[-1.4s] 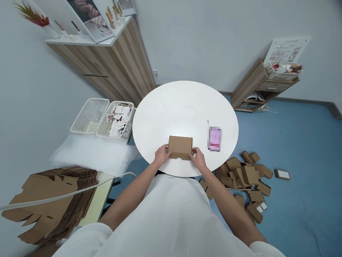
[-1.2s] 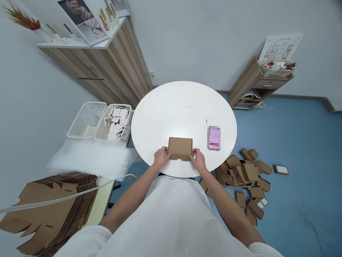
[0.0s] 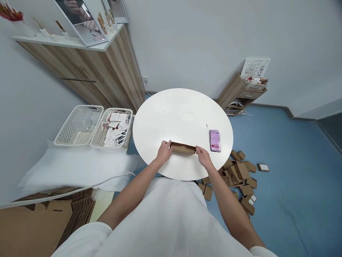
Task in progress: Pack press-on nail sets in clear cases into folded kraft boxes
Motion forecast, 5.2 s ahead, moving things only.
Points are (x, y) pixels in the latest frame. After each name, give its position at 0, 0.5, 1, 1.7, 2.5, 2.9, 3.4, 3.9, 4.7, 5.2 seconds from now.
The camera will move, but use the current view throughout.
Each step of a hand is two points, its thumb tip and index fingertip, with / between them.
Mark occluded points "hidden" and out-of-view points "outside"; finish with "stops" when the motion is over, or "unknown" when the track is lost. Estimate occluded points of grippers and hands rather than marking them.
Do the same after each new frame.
folded kraft cardboard box: (183, 148) (182, 147) (182, 148) (181, 149) (184, 153) (185, 153) (184, 151) (212, 155) (273, 171) hidden
left hand: (172, 147)/(172, 143) (171, 143)/(172, 143) (171, 145)/(174, 142) (171, 146)/(171, 145) (175, 159)/(173, 153) (176, 158)/(174, 151) (176, 156)/(173, 148) (208, 155)/(203, 146) (258, 171)/(254, 164) (213, 158)/(210, 154)
right hand: (197, 148)/(194, 147) (196, 146)/(193, 147) (196, 146)/(194, 143) (195, 149)/(194, 147) (194, 162)/(196, 156) (194, 159)/(197, 155) (195, 156)/(195, 150) (226, 162)/(225, 158) (266, 186)/(267, 183) (231, 165)/(227, 162)

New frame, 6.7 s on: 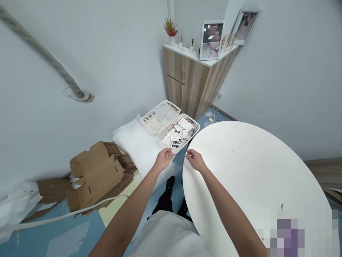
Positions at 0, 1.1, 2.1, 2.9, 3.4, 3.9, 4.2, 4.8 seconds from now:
white card of pink press-on nails: hidden (174, 127) (192, 154) (268, 251) (259, 241) (260, 244) (257, 240) (236, 212)
left hand: (174, 154)/(171, 150) (173, 131)/(173, 128) (187, 153)/(186, 153) (253, 240)/(247, 225) (246, 230)/(241, 213) (242, 240)/(245, 214) (237, 236)/(248, 218) (222, 214)/(228, 195)
right hand: (187, 156)/(185, 153) (173, 129)/(175, 124) (195, 159)/(194, 157) (263, 255)/(257, 242) (267, 244)/(260, 229) (266, 244)/(259, 230) (259, 248)/(259, 227) (233, 221)/(239, 202)

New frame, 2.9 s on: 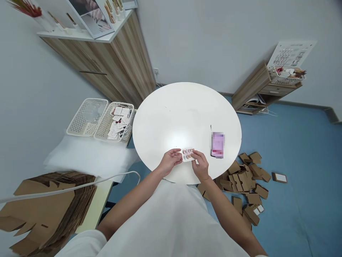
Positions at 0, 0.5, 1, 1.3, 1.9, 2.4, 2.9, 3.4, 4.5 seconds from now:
white card of pink press-on nails: (188, 154) (181, 153) (182, 154) (182, 154) (169, 148) (143, 135) (143, 132) stops
left hand: (181, 155)/(180, 150) (177, 153)/(176, 147) (177, 161)/(178, 145) (177, 161)/(180, 146) (166, 156)/(166, 141) (140, 141)/(142, 131) (139, 138)/(142, 129) (137, 142)/(138, 134) (136, 141)/(139, 133)
right hand: (194, 159)/(189, 155) (190, 151)/(189, 147) (189, 152)/(189, 148) (188, 157)/(189, 146) (174, 155)/(175, 141) (147, 141)/(149, 131) (147, 138)/(149, 129) (146, 142)/(149, 134) (145, 142)/(150, 134)

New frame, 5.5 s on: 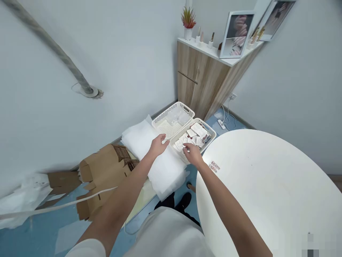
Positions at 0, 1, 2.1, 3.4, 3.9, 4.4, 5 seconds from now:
clear hinged plastic case: hidden (171, 118) (172, 128) outside outside outside outside
left hand: (169, 141)/(166, 135) (165, 117)/(168, 118) (169, 129)/(168, 125) outside outside/(274, 252) outside outside
right hand: (184, 150)/(182, 145) (174, 122)/(173, 115) (178, 129)/(182, 124) outside outside outside outside

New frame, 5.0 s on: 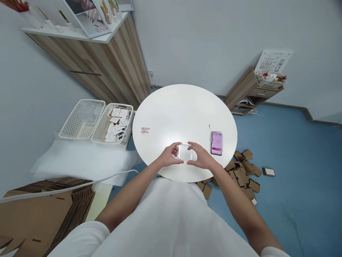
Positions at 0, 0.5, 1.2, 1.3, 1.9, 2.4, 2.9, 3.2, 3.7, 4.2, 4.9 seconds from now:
clear hinged plastic case: (184, 153) (188, 154) (188, 151) (187, 151) (187, 149) (181, 155) (184, 150) (183, 148) (183, 143) (185, 142) (185, 140)
left hand: (183, 163)/(182, 144) (186, 164)/(186, 147) (184, 157)/(183, 145) (183, 155)/(183, 149) (182, 158)/(181, 154) (178, 154)/(181, 153) (179, 153)/(177, 145) (178, 152)/(179, 144) (178, 150)/(178, 141) (179, 152)/(178, 143) (155, 158)/(153, 152)
right hand: (189, 164)/(188, 150) (191, 164)/(190, 154) (191, 159)/(189, 148) (191, 158)/(189, 147) (192, 136)/(191, 137) (190, 148)/(186, 145) (189, 150)/(189, 151) (189, 150)/(189, 147) (190, 148)/(190, 143) (190, 151)/(189, 146) (182, 156)/(179, 152)

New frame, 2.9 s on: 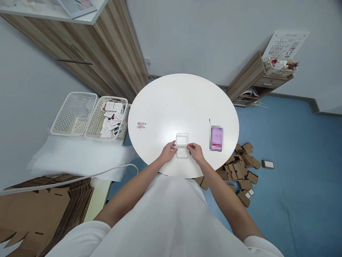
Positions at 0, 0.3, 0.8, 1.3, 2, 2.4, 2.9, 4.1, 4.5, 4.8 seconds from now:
white card of pink press-on nails: (141, 126) (141, 126) (141, 126) (141, 126) (141, 126) (141, 126) (142, 127) (145, 127) (162, 138) (179, 148)
clear hinged plastic case: (182, 146) (182, 143) (182, 138) (183, 137) stops
left hand: (177, 149)/(176, 141) (177, 147)/(178, 140) (177, 146)/(177, 136) (177, 148)/(176, 138) (152, 154)/(150, 148) (135, 134)/(134, 126) (137, 130)/(138, 121) (142, 132)/(142, 122) (157, 145)/(159, 133) (174, 152)/(177, 142)
right hand: (188, 146)/(187, 147) (187, 145)/(188, 143) (189, 143)/(189, 139) (188, 147)/(188, 141) (180, 152)/(178, 148) (155, 139)/(155, 133) (145, 132)/(148, 123) (148, 133)/(151, 121) (166, 145)/(167, 133) (183, 154)/(185, 142)

